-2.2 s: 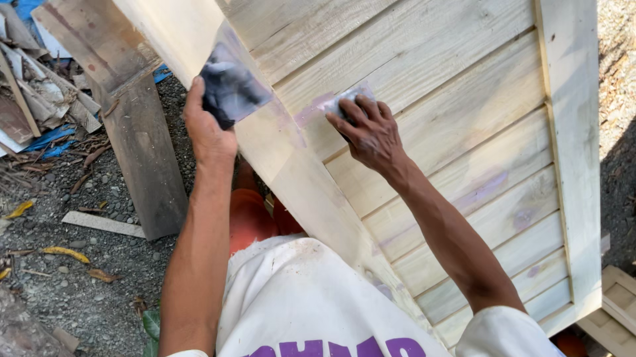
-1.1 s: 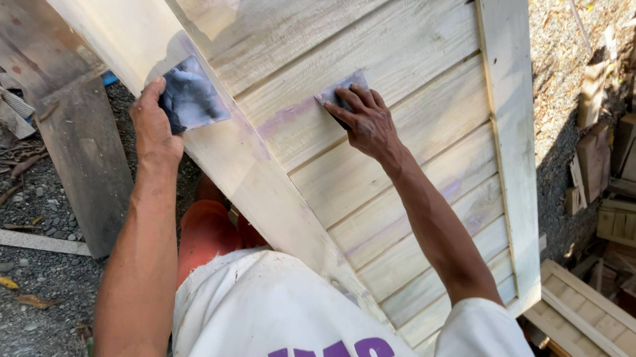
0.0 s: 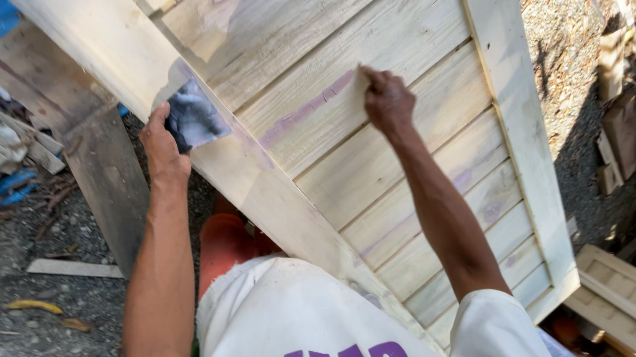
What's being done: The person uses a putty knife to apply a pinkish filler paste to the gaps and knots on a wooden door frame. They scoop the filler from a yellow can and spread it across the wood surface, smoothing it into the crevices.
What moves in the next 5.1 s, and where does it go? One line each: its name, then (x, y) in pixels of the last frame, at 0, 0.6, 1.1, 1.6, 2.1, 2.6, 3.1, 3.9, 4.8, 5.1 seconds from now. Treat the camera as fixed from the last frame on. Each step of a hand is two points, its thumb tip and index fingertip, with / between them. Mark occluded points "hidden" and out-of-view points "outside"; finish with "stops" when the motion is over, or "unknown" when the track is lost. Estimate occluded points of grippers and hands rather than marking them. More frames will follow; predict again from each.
metal putty knife with black grip: (195, 117) (194, 112) (194, 111) (195, 108) (195, 104) (193, 106) (191, 103) (297, 179) (382, 240) (269, 182)
metal putty knife with black grip: (366, 75) (309, 124) (309, 117) (336, 103) (303, 117) (331, 107) (290, 139) (359, 185) (444, 232) (301, 254)
left hand: (162, 105)/(172, 99) (159, 98)/(172, 95) (158, 96)/(169, 94) (161, 94)/(173, 91) (159, 88)/(172, 88) (158, 91)/(170, 89) (159, 84)/(171, 74) (282, 161)/(294, 153) (395, 201)/(403, 207) (281, 137)/(301, 144)
right hand: (373, 88)/(363, 72) (308, 152)/(292, 134) (310, 146)/(293, 131) (341, 124)/(333, 97) (304, 143)/(284, 124) (330, 124)/(324, 101) (284, 164)/(275, 149) (348, 203)/(357, 184) (495, 221)/(464, 212) (341, 220)/(334, 213)

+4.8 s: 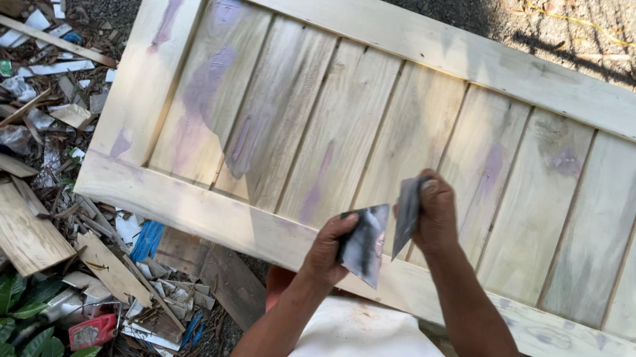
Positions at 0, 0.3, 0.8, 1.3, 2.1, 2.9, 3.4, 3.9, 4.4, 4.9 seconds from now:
metal putty knife with black grip: (364, 243) (272, 246) (202, 194) (234, 187) (275, 150) (279, 145) (276, 145) (281, 146) stops
metal putty knife with black grip: (406, 214) (318, 278) (300, 226) (275, 203) (297, 61) (298, 48) (297, 51) (297, 51) (308, 64) (298, 59)
left hand: (354, 215)/(369, 214) (264, 221)/(280, 217) (192, 204)/(206, 200) (216, 192)/(224, 183) (263, 134)/(269, 148) (272, 136)/(276, 149) (270, 133)/(274, 147) (278, 139)/(279, 144) stops
right hand: (430, 187)/(418, 191) (325, 245)/(330, 242) (308, 218)/(314, 222) (280, 194)/(286, 188) (305, 70)/(300, 61) (302, 53)/(295, 46) (303, 59)/(297, 50) (303, 55)/(298, 49) (309, 68)/(310, 65) (301, 59)/(296, 55)

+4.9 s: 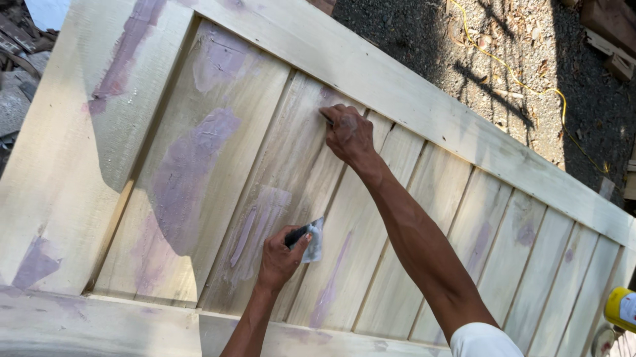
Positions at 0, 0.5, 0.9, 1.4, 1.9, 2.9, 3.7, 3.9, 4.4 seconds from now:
metal putty knife with black grip: (310, 240) (289, 221) (310, 226) (295, 281) (293, 219) (291, 180) (305, 180) (309, 179) (310, 177)
metal putty knife with black grip: (326, 116) (308, 204) (372, 244) (351, 312) (355, 261) (400, 212) (401, 130) (397, 130) (393, 129)
left hand: (308, 232)/(304, 230) (277, 210)/(284, 201) (297, 213)/(305, 201) (286, 258)/(294, 247) (273, 231)/(276, 216) (272, 166)/(272, 182) (293, 164)/(287, 183) stops
right hand: (331, 118)/(322, 108) (305, 214)/(304, 195) (375, 243)/(377, 232) (355, 293)/(345, 281) (359, 264)/(368, 256) (405, 212)/(407, 206) (406, 143)/(395, 126) (405, 139)/(397, 124) (399, 139)/(392, 124)

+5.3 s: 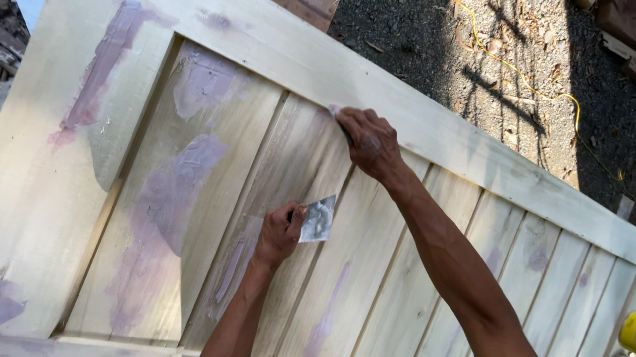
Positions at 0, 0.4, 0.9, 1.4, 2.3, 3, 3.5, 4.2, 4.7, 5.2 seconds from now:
metal putty knife with black grip: (315, 219) (318, 222) (317, 221) (315, 206) (438, 353) (295, 241) (286, 242) (279, 251) (271, 249) (273, 242)
metal putty knife with black grip: (339, 119) (286, 86) (261, 83) (308, 140) outside (514, 259) (473, 187) (498, 199) (509, 210) (519, 212)
left hand: (306, 201)/(300, 214) (309, 206)/(306, 220) (310, 205)/(304, 222) (306, 200)/(307, 195) outside/(420, 327) (277, 234)/(283, 222) (275, 229)/(273, 223) (269, 231)/(273, 225) (262, 231)/(261, 226) (265, 223)/(262, 220)
right hand: (349, 133)/(339, 114) (299, 98)/(283, 81) (273, 95)/(256, 78) (317, 150)/(309, 128) outside (515, 267)/(514, 253) (478, 190)/(473, 184) (497, 200)/(491, 195) (512, 220)/(510, 212) (514, 221)/(511, 213)

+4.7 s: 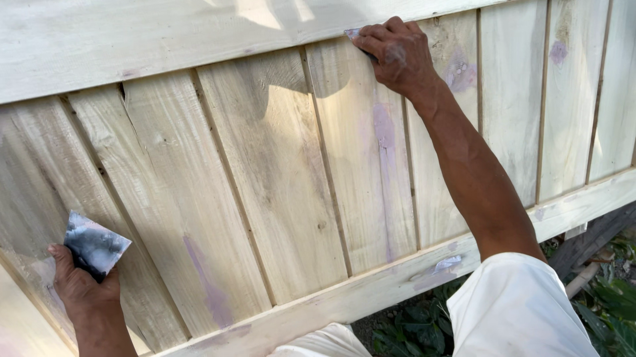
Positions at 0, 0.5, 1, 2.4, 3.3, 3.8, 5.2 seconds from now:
metal putty knife with black grip: (95, 246) (91, 239) (85, 241) (76, 251) (86, 238) (299, 296) (480, 337)
metal putty knife with black grip: (359, 40) (368, 36) (367, 31) (432, 26) (424, 44) (380, 345) (512, 318)
left hand: (46, 246)/(69, 232) (40, 238)/(65, 226) (36, 241)/(59, 229) (34, 241)/(58, 217) (33, 242)/(56, 225) (272, 295)/(285, 270) outside/(465, 340)
right hand: (371, 50)/(358, 41) (370, 53)/(356, 43) (365, 50)/(352, 40) (440, 41)/(435, 25) (426, 49)/(418, 37) (377, 346)/(382, 341) (524, 312)/(528, 294)

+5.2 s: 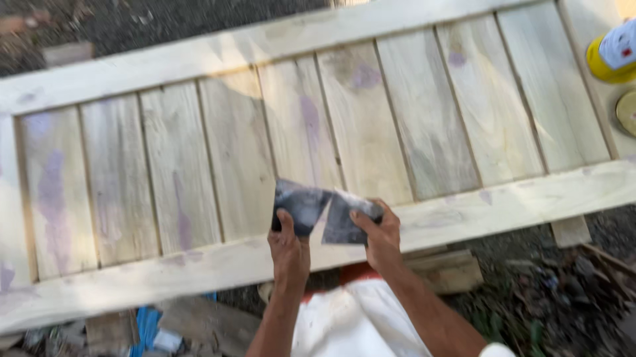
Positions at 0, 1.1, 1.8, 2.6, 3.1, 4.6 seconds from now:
metal putty knife with black grip: (299, 206) (272, 108) (290, 94) (288, 96) (288, 100) (283, 115)
metal putty knife with black grip: (348, 219) (336, 37) (293, 48) (347, 32) (387, 28) (411, 34)
left hand: (283, 219)/(292, 211) (251, 105)/(261, 109) (276, 80)/(277, 93) (275, 81)/(275, 95) (276, 85)/(276, 98) (270, 104)/(271, 114)
right hand: (353, 212)/(359, 201) (338, 40)/(331, 38) (299, 43)/(292, 48) (353, 26)/(343, 32) (393, 25)/(385, 27) (416, 41)/(407, 37)

